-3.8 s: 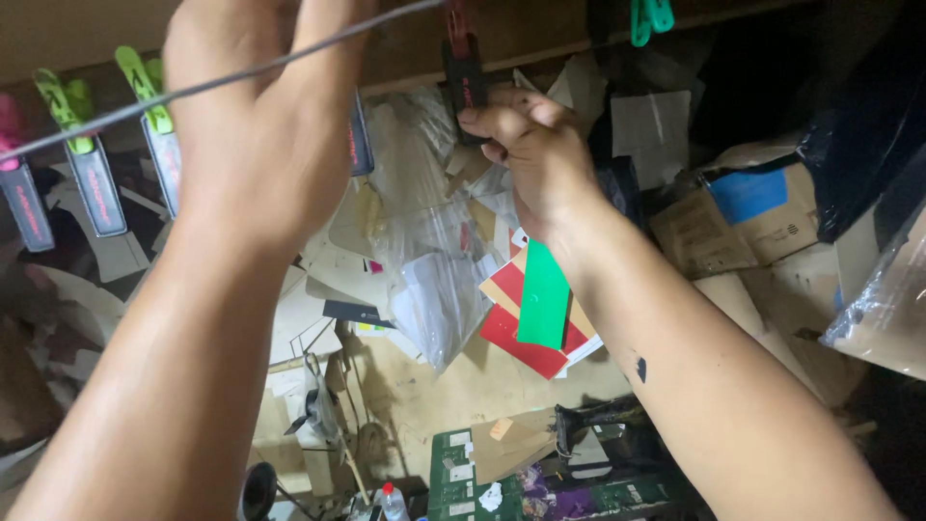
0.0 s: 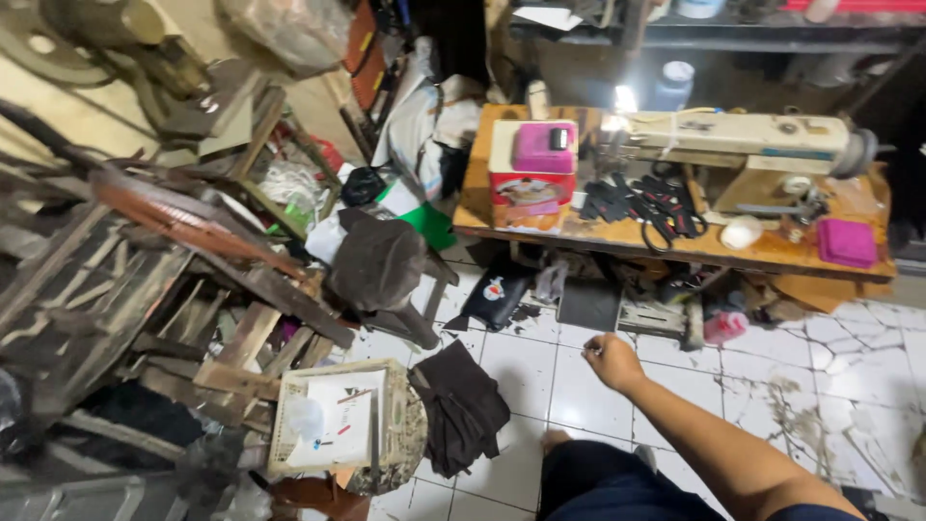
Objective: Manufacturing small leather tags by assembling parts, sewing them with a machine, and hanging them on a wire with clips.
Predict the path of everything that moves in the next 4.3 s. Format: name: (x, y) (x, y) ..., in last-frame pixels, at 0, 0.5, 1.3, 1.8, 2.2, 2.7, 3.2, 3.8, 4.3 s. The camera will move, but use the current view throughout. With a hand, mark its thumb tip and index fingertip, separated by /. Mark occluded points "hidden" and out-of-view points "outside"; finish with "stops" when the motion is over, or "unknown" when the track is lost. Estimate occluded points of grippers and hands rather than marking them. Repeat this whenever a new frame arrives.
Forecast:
black leather tag with red lettering: hidden hidden (614, 223) (630, 154) (630, 107) (620, 97) (611, 92) (577, 107) (566, 125)
right hand: (585, 352)/(586, 349) (625, 256)/(627, 249) (620, 230)/(619, 220) (644, 153)/(630, 160) (644, 106)/(641, 99) (622, 100)/(614, 109) (597, 110)/(597, 107) (571, 122)/(571, 116) (559, 138)/(561, 132)

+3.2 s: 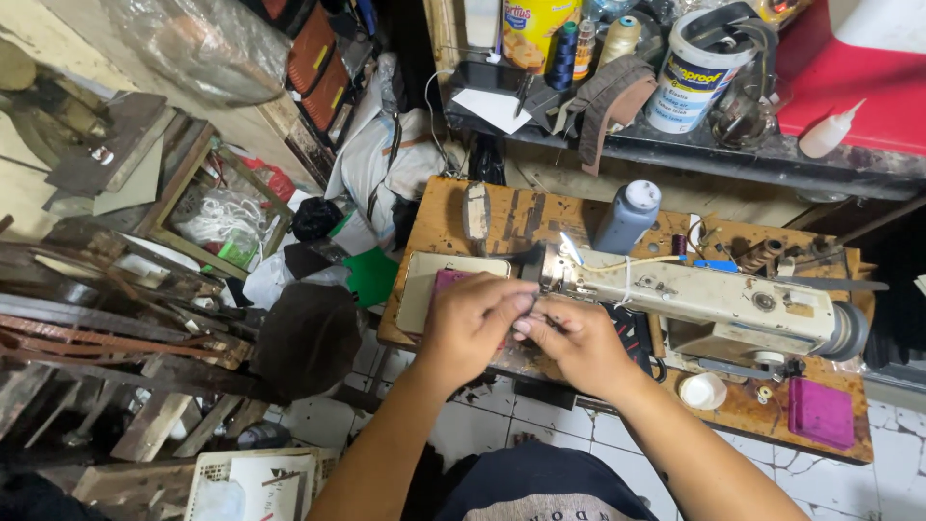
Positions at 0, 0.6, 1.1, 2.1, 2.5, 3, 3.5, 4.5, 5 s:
black leather tag with red lettering: (532, 313) (500, 290) (493, 290) (490, 295) (482, 294) (475, 293) (485, 296) (495, 297) (496, 296)
left hand: (528, 296)/(535, 284) (498, 279)/(506, 260) (487, 286)/(493, 279) (479, 290)/(485, 281) (468, 290)/(474, 281) (455, 290)/(461, 282) (465, 295)/(464, 290) (478, 299)/(477, 294) (473, 298)/(474, 295)
right hand: (516, 323)/(517, 316) (496, 297)/(497, 287) (487, 298)/(490, 289) (492, 304)/(494, 295) (488, 305)/(490, 296) (484, 303)/(487, 296) (496, 309)/(500, 299) (507, 304)/(511, 293) (490, 307)/(495, 295)

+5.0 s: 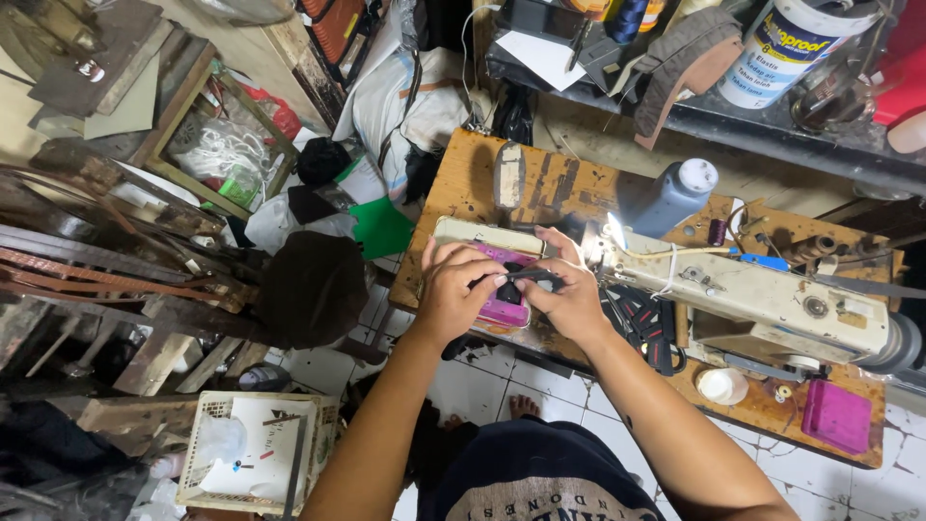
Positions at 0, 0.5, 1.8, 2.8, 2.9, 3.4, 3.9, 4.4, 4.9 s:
left hand: (503, 276)/(503, 272) (483, 278)/(487, 254) (506, 277)/(506, 265) (499, 284)/(501, 276) (503, 285)/(504, 278) (509, 287)/(509, 280) (512, 289)/(513, 279) (519, 288)/(518, 275) (530, 290)/(530, 276)
right hand: (518, 286)/(525, 273) (515, 282)/(520, 274) (518, 288)/(520, 275) (531, 297)/(535, 283) (535, 297)/(541, 286) (539, 293)/(544, 281) (532, 290)/(537, 278) (524, 287)/(528, 276) (545, 286)/(550, 275)

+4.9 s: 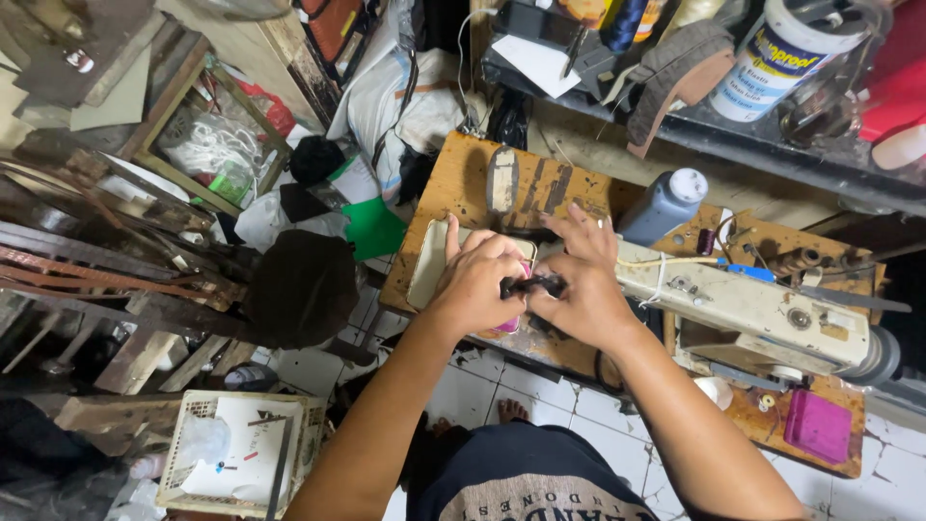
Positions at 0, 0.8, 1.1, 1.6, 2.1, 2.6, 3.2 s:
black leather tag with red lettering: (530, 287) (551, 303) (565, 322) (564, 327) (533, 302) (490, 290) (507, 281)
left hand: (520, 295)/(520, 282) (554, 288)/(556, 282) (578, 308)/(582, 299) (579, 318)/(581, 306) (535, 294)/(533, 285) (487, 278)/(481, 269) (500, 270)/(496, 264)
right hand: (535, 293)/(540, 281) (593, 348)/(597, 250) (616, 387)/(617, 253) (624, 393)/(621, 258) (609, 343)/(630, 244) (511, 352)/(548, 277) (542, 351)/(542, 316)

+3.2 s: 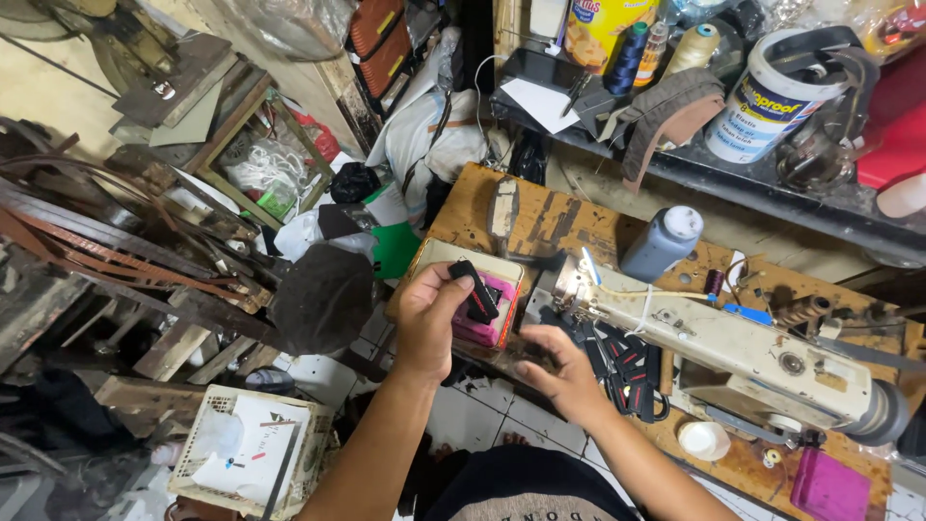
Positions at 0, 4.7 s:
right hand: (518, 369)/(522, 335) outside

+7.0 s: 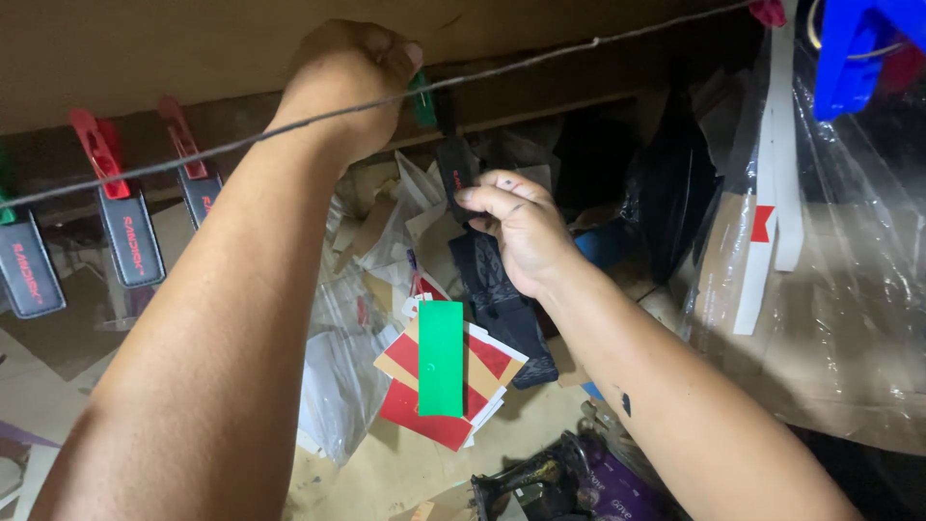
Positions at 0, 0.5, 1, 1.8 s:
black leather tag with red lettering: (457, 177) (445, 168) stops
left hand: (415, 47)/(393, 91) (418, 55)/(417, 84) (426, 61)/(424, 77) (409, 58)/(406, 84)
right hand: (463, 198)/(478, 199) (459, 189)/(458, 179) (455, 185)/(457, 175) (443, 179)/(454, 171)

